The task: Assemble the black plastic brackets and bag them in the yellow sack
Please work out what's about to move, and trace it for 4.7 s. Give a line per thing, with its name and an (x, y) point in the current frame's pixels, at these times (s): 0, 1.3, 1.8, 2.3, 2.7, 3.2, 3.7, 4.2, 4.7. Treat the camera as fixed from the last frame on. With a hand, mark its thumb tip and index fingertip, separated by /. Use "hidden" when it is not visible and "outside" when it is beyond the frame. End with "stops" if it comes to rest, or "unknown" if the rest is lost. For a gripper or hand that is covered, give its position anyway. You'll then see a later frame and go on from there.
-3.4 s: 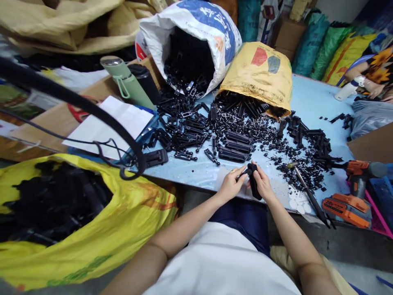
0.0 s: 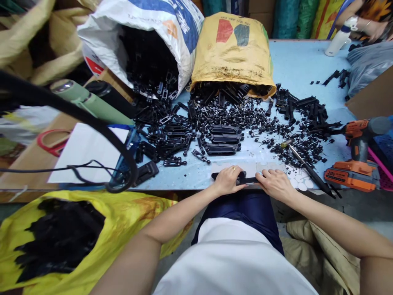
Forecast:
black plastic bracket body: (228, 175) (236, 173) (237, 173) (239, 172) (240, 172) (236, 173) (232, 175) (231, 174) (244, 193)
long black plastic strip: (251, 180) (251, 179) (251, 179) (251, 179) (251, 179) (251, 179) (251, 179) (251, 179) (246, 202)
left hand: (248, 186)/(242, 174) (217, 166)/(221, 168) (224, 169)/(229, 167) (239, 177)/(241, 168) (251, 182)/(247, 172) (240, 182)/(237, 180) (231, 180)/(229, 183) (233, 180)/(231, 179) (247, 188)/(239, 184)
right hand: (256, 182)/(258, 178) (254, 168)/(252, 168) (251, 172)/(251, 172) (254, 181)/(249, 170) (254, 180)/(250, 171) (245, 177)/(240, 170) (226, 175)/(219, 168) (232, 180)/(228, 169) (260, 198)/(269, 192)

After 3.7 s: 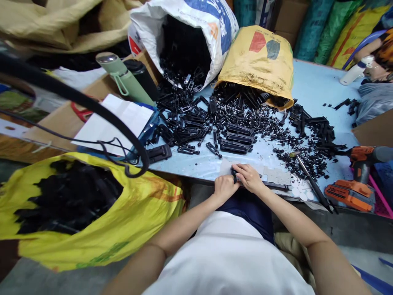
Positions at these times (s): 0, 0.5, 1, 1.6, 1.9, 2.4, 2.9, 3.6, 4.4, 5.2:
black plastic bracket body: (241, 174) (240, 173) (254, 191) (250, 184) (251, 186) (259, 214) (237, 154) (230, 155) stops
long black plastic strip: (274, 186) (274, 186) (268, 194) (263, 185) (266, 186) hidden hidden hidden hidden hidden
black plastic bracket body: hidden hidden hidden hidden hidden hidden hidden (253, 102) (268, 150) (256, 171)
black plastic link arm: hidden hidden hidden hidden hidden hidden hidden (205, 141) (209, 147) (228, 159)
left hand: (238, 179)/(234, 181) (241, 179)/(238, 178) (257, 187)/(246, 184) (250, 174)/(239, 180) (250, 180)/(238, 182) (251, 227)/(260, 202) (241, 162)/(242, 153) (266, 148)/(299, 159) (205, 150)/(208, 146) (231, 163)/(239, 155)
right hand: (236, 173)/(230, 165) (241, 178)/(238, 167) (268, 198)/(275, 195) (264, 180)/(267, 191) (266, 188)/(271, 192) (267, 188)/(254, 176) (253, 111)/(253, 109) (248, 105)/(254, 98) (261, 155)/(264, 148) (255, 174)/(253, 165)

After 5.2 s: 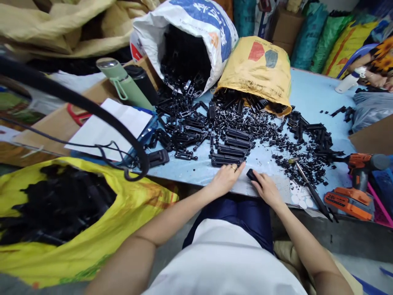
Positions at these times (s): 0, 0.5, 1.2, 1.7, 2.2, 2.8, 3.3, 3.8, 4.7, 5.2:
black plastic bracket body: (254, 178) (252, 174) (254, 172) (254, 175) (251, 183) (243, 177) (240, 179) (238, 180) (249, 179) (249, 179)
black plastic link arm: (226, 167) (240, 175) (244, 175) hidden hidden hidden hidden hidden hidden hidden
long black plastic strip: hidden hidden hidden (290, 126) (292, 125) (276, 157) (258, 191) (258, 190) (271, 185) (271, 185)
left hand: (228, 170)/(237, 162) (244, 177)/(248, 169) (244, 177)/(248, 168) (247, 174)/(252, 165) (240, 183)/(248, 176) (239, 181)/(243, 177) (252, 192)/(250, 179) (251, 195)/(247, 181) (271, 158)/(274, 160) (252, 171)/(253, 170)
right hand: (252, 181)/(250, 172) (248, 177)/(244, 165) (251, 178)/(247, 164) (248, 180)/(248, 163) (289, 136)/(292, 131) (280, 163)/(279, 159) (262, 195)/(264, 192) (263, 192)/(266, 189) (288, 150)/(285, 151) (293, 135)/(293, 133)

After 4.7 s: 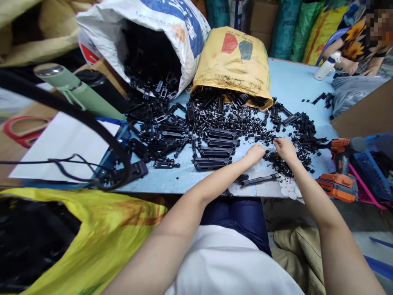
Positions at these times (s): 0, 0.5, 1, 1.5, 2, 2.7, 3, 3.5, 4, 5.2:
black plastic bracket body: (238, 179) (238, 179) (238, 179) (238, 179) (238, 179) (238, 179) (238, 179) (233, 177) (230, 176) (239, 184)
long black plastic strip: (259, 180) (259, 180) (259, 180) (259, 180) (259, 180) (259, 180) (259, 180) (259, 180) (259, 180) (248, 188)
small black plastic piece: hidden (276, 122) outside hidden hidden hidden hidden hidden hidden hidden
left hand: (259, 152)/(262, 154) (239, 169)/(240, 168) (218, 178)/(215, 175) (220, 177)/(216, 175) (218, 172)/(215, 172) (220, 173)/(216, 173) (221, 174)/(219, 172) (218, 173)/(218, 171) (225, 184)/(220, 187) (240, 183)/(234, 179)
right hand: (274, 142)/(272, 143) (279, 126)/(279, 123) outside (280, 138)/(279, 136) (270, 141)/(269, 140) (255, 142)/(251, 141) (253, 148)/(251, 146) (250, 173)/(248, 175) (232, 180)/(228, 171) (252, 191)/(261, 189)

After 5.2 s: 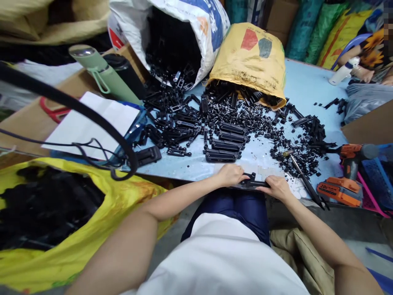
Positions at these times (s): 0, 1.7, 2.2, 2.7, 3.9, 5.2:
black plastic bracket body: (246, 179) (217, 169) stops
orange cordless drill: (351, 161) hidden (353, 148) hidden (223, 119) (252, 116)
left hand: (247, 178)/(241, 175) (248, 138)/(239, 129) (250, 148)/(241, 134) (252, 150)/(245, 135) (247, 164)/(241, 148) (233, 176)/(232, 156)

